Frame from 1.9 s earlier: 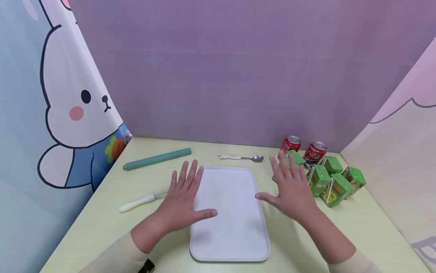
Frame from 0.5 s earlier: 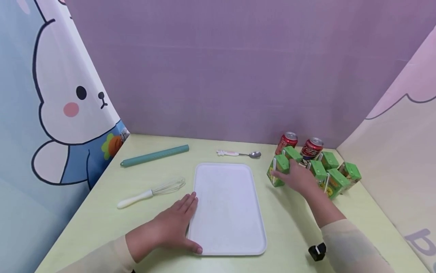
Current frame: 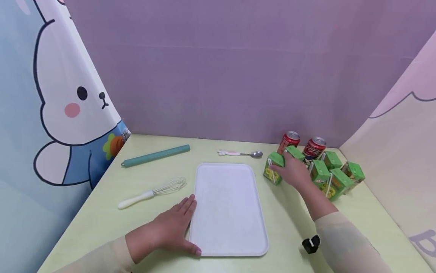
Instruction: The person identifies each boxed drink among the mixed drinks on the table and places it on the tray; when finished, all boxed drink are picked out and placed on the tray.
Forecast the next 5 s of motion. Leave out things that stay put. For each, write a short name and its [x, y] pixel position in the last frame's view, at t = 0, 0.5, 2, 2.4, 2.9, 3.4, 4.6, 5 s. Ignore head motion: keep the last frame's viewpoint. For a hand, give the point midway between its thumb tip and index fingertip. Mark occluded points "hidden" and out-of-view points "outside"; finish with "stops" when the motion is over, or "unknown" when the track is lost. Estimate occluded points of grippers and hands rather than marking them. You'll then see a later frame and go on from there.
green juice box: [274, 168] [244, 157] [211, 164] stops
green juice box: [294, 156] [294, 156] [294, 156] [294, 156] [286, 162] [285, 162] [243, 166] [240, 167]
right hand: [276, 159] [241, 152] [239, 140] [276, 137] [288, 147] [285, 153] [240, 161] [233, 161]

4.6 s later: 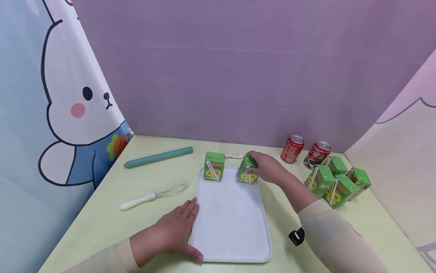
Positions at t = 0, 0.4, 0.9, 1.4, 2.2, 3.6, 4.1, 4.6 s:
green juice box: [320, 180] [320, 180] [320, 180] [320, 180] [318, 183] [299, 183] [276, 179] [238, 185]
right hand: [243, 164] [236, 163] [239, 159] [286, 149] [316, 171] [297, 171] [272, 171] [233, 178]

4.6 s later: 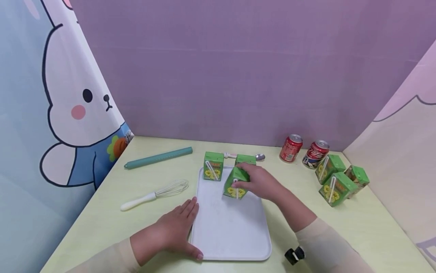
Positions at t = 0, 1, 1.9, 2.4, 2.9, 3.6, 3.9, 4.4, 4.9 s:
green juice box: [236, 184] [212, 185] stops
green juice box: [337, 189] [337, 189] [337, 189] [337, 189] [337, 189] [337, 189] [340, 191] [335, 189] [320, 188]
right hand: [232, 177] [204, 178] [202, 180] [215, 174] [280, 154] [340, 167] [339, 173] [336, 178] [321, 176]

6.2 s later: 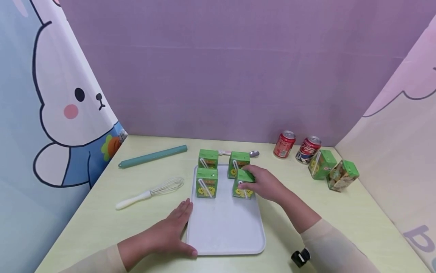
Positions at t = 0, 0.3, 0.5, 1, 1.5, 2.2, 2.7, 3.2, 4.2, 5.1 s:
green juice box: [322, 165] [322, 165] [322, 165] [322, 165] [322, 165] [322, 165] [319, 165] [311, 166] [297, 167] [266, 188]
right hand: [239, 177] [234, 178] [233, 179] [233, 177] [271, 157] [326, 145] [323, 156] [317, 160] [296, 158] [261, 181]

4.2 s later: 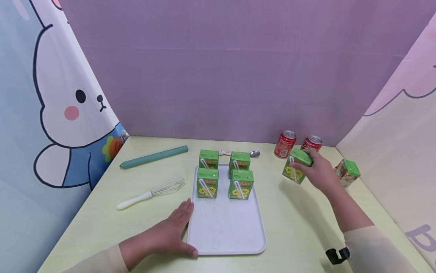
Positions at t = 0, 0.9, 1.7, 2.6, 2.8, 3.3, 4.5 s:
green juice box: [297, 166] [266, 187] [223, 216] [208, 213] stops
right hand: [296, 158] [261, 181] [215, 214] [201, 208] [200, 208] [211, 195] [335, 148]

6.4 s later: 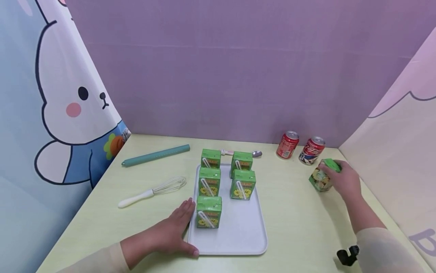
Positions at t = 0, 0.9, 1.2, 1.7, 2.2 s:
green juice box: [324, 175] [290, 175] [277, 188] [254, 208] [246, 211]
right hand: [328, 163] [289, 165] [274, 180] [249, 201] [240, 205]

